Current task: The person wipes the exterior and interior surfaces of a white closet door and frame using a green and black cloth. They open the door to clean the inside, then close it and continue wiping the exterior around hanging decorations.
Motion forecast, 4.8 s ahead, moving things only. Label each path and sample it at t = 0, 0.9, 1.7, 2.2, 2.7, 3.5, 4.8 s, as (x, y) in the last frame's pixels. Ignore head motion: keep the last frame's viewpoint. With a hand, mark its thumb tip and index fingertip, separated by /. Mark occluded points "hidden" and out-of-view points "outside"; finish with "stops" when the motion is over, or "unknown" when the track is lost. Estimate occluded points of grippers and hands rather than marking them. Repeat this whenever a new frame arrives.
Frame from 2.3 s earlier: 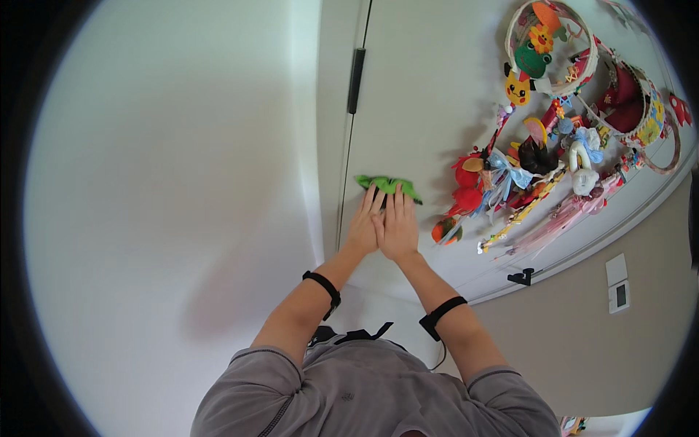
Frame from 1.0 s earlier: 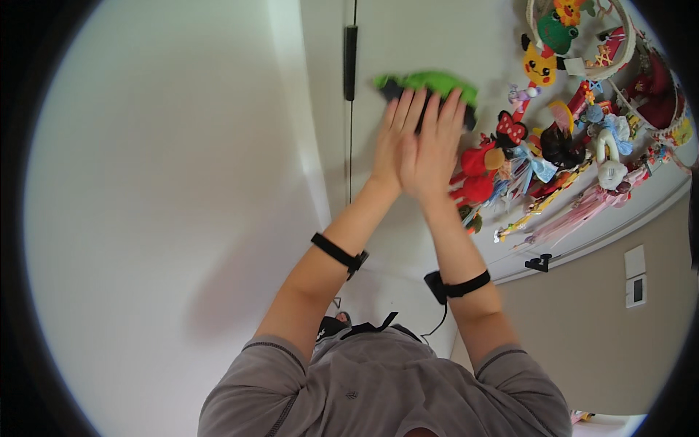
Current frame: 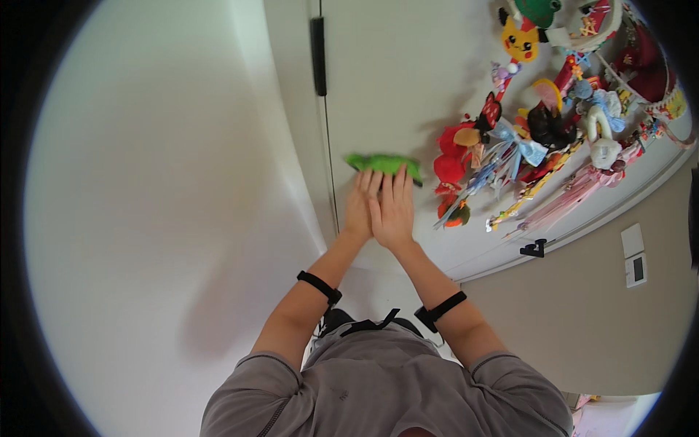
green and dark grey cloth: (384, 169) (369, 206) (502, 227) (488, 229) (499, 230) (517, 224) (605, 187)
left hand: (389, 196)/(387, 168) (379, 233)/(373, 208) (383, 230)/(403, 206) (364, 210)/(369, 175) (359, 204)/(360, 170) (361, 200)/(359, 168) (357, 212)/(359, 173)
right hand: (371, 198)/(389, 169) (364, 230)/(373, 206) (497, 224)/(500, 228) (478, 219)/(482, 218) (488, 219)/(499, 218) (503, 215)/(520, 215) (590, 187)/(604, 185)

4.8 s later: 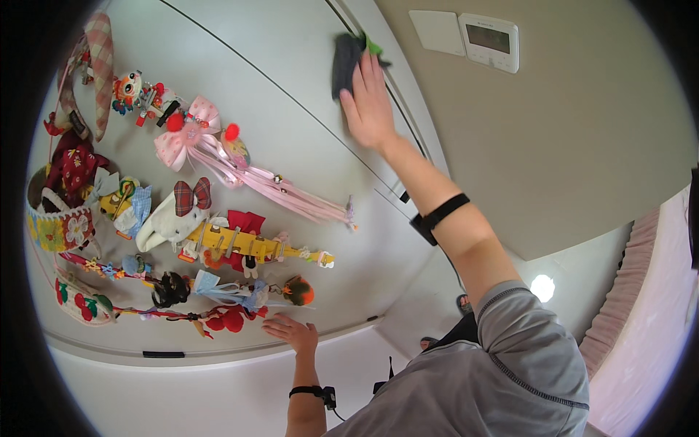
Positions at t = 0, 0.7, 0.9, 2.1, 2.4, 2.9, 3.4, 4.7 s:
green and dark grey cloth: (354, 63) (376, 170) (371, 226) (311, 302) (338, 286) (335, 294) (331, 306) (356, 299)
left hand: (307, 324)/(272, 315) (308, 331)/(275, 314) (307, 336)/(276, 320) (326, 309)/(315, 309) (346, 287)/(337, 285) (342, 287)/(331, 293) (333, 306)/(325, 303) (351, 291)/(353, 294)
right hand: (342, 95)/(353, 64) (359, 191)/(360, 175) (354, 244)/(354, 230) (335, 299)/(313, 302) (357, 288)/(335, 289) (355, 288)/(337, 292) (345, 296)/(327, 302) (338, 316)/(325, 316)

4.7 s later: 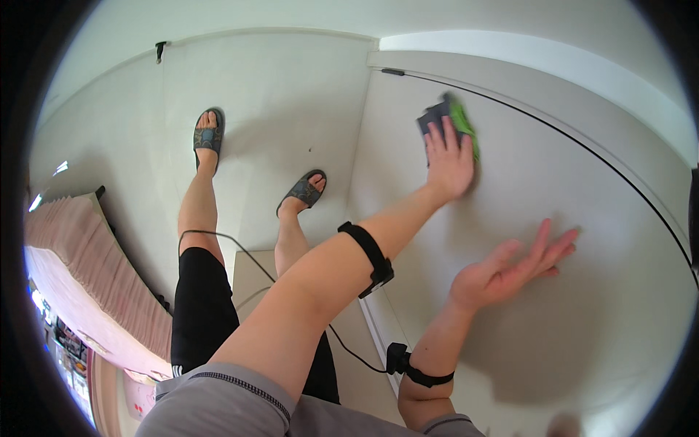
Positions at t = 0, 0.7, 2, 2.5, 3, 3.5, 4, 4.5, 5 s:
right hand: (520, 241)/(549, 217) (579, 347)/(615, 333) (637, 392)/(656, 373) unknown

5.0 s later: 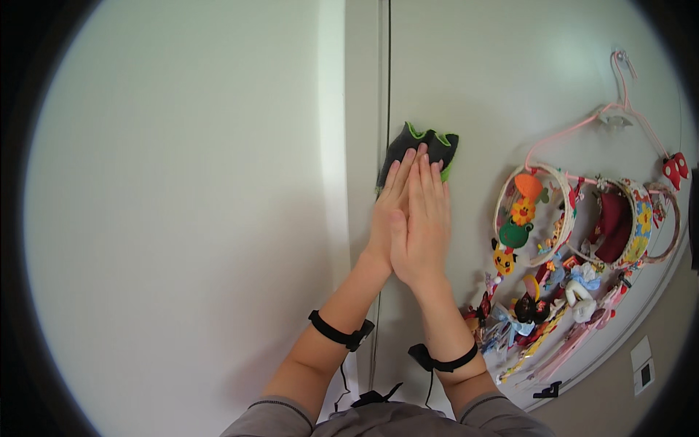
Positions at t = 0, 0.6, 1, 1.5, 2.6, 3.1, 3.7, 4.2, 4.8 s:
green and dark grey cloth: (421, 154) (409, 272) (406, 339) (431, 361) (383, 378) (380, 388) (388, 399) (421, 409) (408, 408)
left hand: (433, 198)/(434, 157) (423, 299)/(415, 274) (423, 352)/(421, 335) (453, 375)/(439, 358) (421, 404)/(402, 402) (429, 398)/(419, 398) (433, 398)/(425, 396) (444, 399)/(435, 396) (445, 396)/(437, 396)
right hand: (391, 207)/(419, 161) (393, 316)/(405, 282) (403, 371)/(408, 345) (424, 383)/(421, 364) (393, 389)/(379, 381) (392, 394)/(383, 393) (398, 401)/(391, 402) (427, 409)/(426, 410) (419, 412)/(411, 411)

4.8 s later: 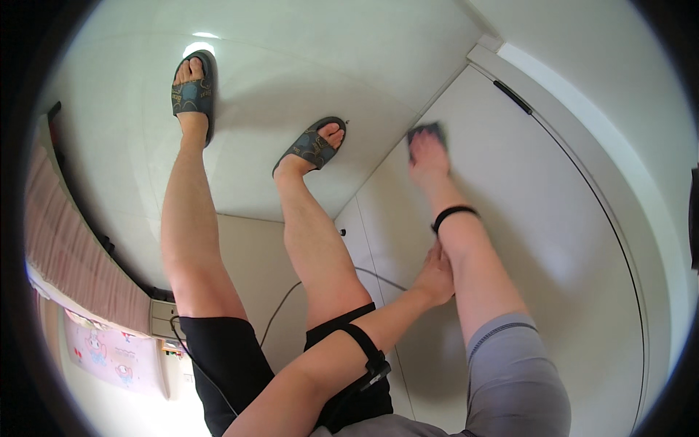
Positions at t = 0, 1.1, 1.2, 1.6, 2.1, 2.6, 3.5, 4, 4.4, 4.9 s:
green and dark grey cloth: (427, 140) (377, 215) (390, 208) (451, 163) (501, 149) (598, 279) (541, 363) (441, 401) (460, 385) (421, 436)
left hand: (453, 275)/(453, 246) (384, 287)/(376, 261) (390, 284)/(384, 257) (410, 283)/(405, 262) (428, 274)/(424, 247) (458, 293)/(454, 260) (445, 344)/(464, 298) (411, 417)/(439, 377) outside/(430, 415) outside
right hand: (414, 162)/(417, 141) (372, 230)/(371, 216) (387, 221)/(385, 205) (434, 186)/(441, 159) (479, 171)/(485, 150) (563, 256)/(608, 262) (520, 361)/(546, 357) (422, 402)/(449, 400) (441, 388)/(462, 384) (393, 433)/outside

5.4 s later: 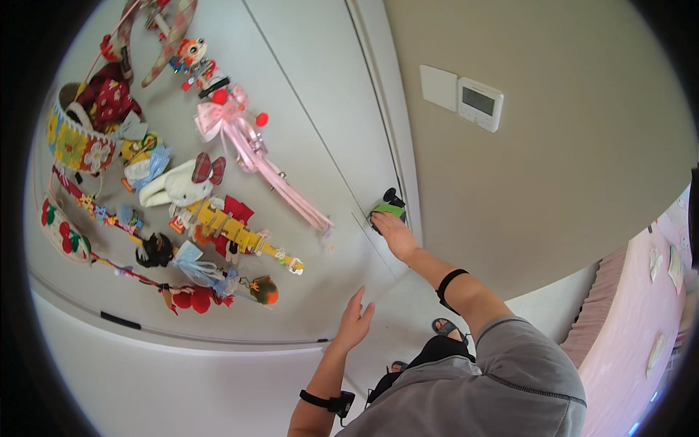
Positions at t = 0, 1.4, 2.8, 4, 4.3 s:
green and dark grey cloth: (387, 215) (383, 224) (338, 19) (383, 169) (392, 172)
white door with black handle: (246, 229) (237, 234) (256, 188) (248, 207) (252, 204)
left hand: (372, 305)/(362, 288) (393, 280)/(373, 268) (381, 185)/(345, 176) (395, 193)/(357, 186) (395, 175)/(356, 169)
right hand: (386, 232)/(373, 218) (379, 235)/(376, 230) (349, 49)/(330, 37) (381, 174)/(384, 188) (392, 184)/(382, 170)

